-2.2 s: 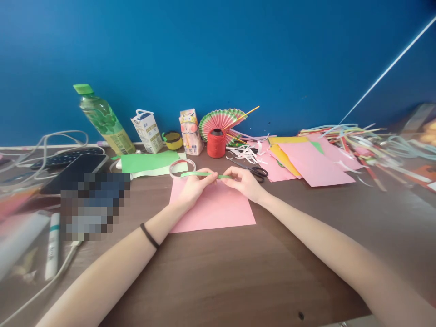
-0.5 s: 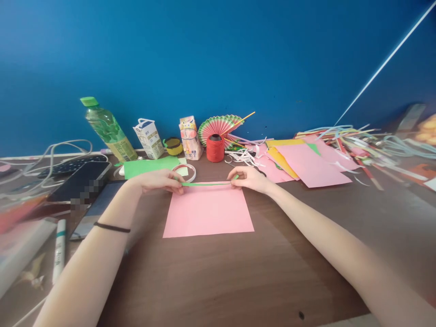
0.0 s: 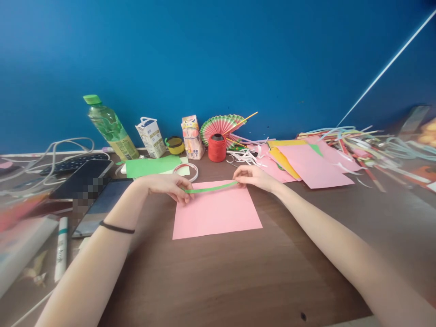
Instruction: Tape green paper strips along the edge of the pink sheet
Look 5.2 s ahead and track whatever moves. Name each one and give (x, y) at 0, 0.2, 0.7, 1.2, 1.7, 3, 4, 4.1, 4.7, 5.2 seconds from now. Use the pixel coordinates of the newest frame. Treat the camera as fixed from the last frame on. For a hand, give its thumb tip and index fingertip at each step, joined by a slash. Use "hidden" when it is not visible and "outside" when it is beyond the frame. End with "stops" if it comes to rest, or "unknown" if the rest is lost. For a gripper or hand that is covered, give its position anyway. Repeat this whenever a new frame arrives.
pink paper sheet: (216, 210) (216, 209) (221, 217) stops
left hand: (166, 199)/(170, 197) (162, 200)/(169, 195) (172, 199)/(171, 202) (164, 194)/(165, 192) (163, 193)/(162, 190) (160, 196)/(159, 196) stops

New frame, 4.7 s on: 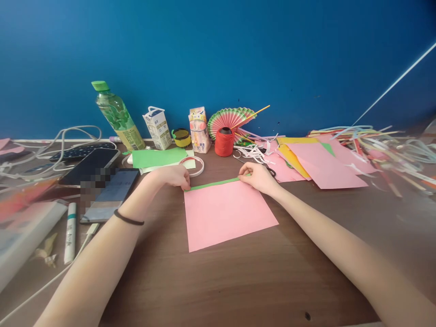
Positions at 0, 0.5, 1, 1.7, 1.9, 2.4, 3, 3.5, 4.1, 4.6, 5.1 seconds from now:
green paper strip: (214, 183) (214, 184) (214, 184) (214, 184) (214, 184) (213, 184) (219, 182) (223, 181) (227, 181) (226, 181) (224, 182)
left hand: (166, 189)/(163, 189) (166, 189)/(164, 190) (166, 188)/(164, 190) (165, 189)/(159, 191) (163, 190)/(158, 190) (170, 184)/(170, 184) (187, 182)/(193, 183) (193, 189)/(201, 175) (196, 195)/(202, 180) unknown

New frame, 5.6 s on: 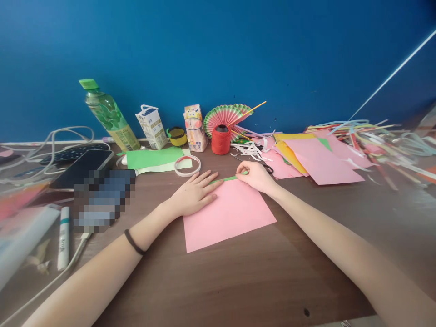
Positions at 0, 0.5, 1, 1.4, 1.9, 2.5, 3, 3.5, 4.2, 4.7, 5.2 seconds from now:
green paper strip: (221, 181) (221, 181) (221, 181) (221, 181) (221, 181) (225, 179) (175, 201) stops
pink paper sheet: (223, 212) (223, 212) (223, 212) (223, 212) (223, 212) (223, 212) (207, 231) stops
right hand: (216, 175)/(215, 174) (215, 174)/(215, 174) (216, 174)/(217, 175) (219, 175)/(221, 175) (218, 174)/(221, 174) (222, 174)/(220, 171) (210, 182)/(211, 179) (210, 182)/(210, 178) (211, 183)/(209, 180) stops

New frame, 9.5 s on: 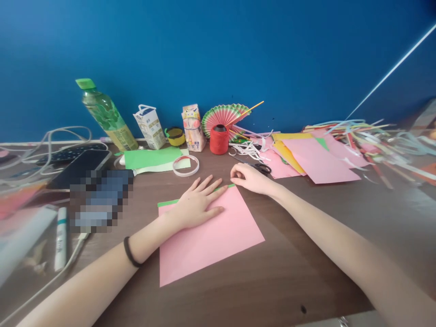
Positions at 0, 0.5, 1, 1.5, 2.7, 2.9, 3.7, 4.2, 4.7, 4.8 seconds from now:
green paper strip: (172, 202) (171, 201) (171, 200) (213, 184) (210, 180) (210, 180) (206, 178) (203, 180) stops
pink paper sheet: (206, 232) (205, 232) (205, 232) (214, 217) (219, 211) (219, 210) (215, 208) (217, 211) stops
pale green paper sheet: (157, 168) (157, 168) (157, 168) (157, 168) (157, 168) (157, 168) (157, 168) (157, 168) (173, 165) (175, 164)
left hand: (201, 207)/(204, 186) (199, 205)/(204, 184) (199, 206)/(203, 186) (173, 179)/(183, 176) (182, 187)/(184, 182) (177, 186)/(174, 186) (168, 181)/(165, 186) (132, 167)/(134, 168) (140, 167)/(140, 167) (142, 167)/(142, 167)
right hand: (209, 179)/(210, 179) (207, 180)/(204, 178) (207, 180)/(203, 177) (213, 174)/(207, 174) (202, 184)/(191, 180) (207, 181)/(202, 181) (204, 184)/(199, 182) stops

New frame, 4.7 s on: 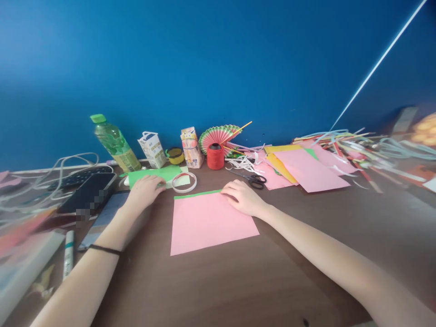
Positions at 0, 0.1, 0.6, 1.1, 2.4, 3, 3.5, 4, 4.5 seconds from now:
pale green paper sheet: (173, 182) (175, 180) (174, 181) (156, 172) (145, 156) (210, 183) (213, 187) (216, 188) (199, 182)
white tape roll: (184, 183) (184, 183) (184, 183) (170, 175) (164, 190) stops
left hand: (143, 185)/(143, 185) (145, 185)/(145, 185) (146, 183)/(144, 186) (127, 166)/(127, 165) (114, 160)/(115, 159) (175, 181)/(173, 165) (173, 176)/(186, 180) (185, 187)/(189, 183) (172, 181)/(169, 172)
right hand: (205, 195)/(198, 194) (205, 195)/(198, 195) (205, 195)/(198, 194) (205, 195)/(198, 194) (206, 196)/(198, 194) (213, 169)/(200, 179) (201, 184)/(199, 177) (211, 186)/(206, 184) (236, 182)/(231, 178)

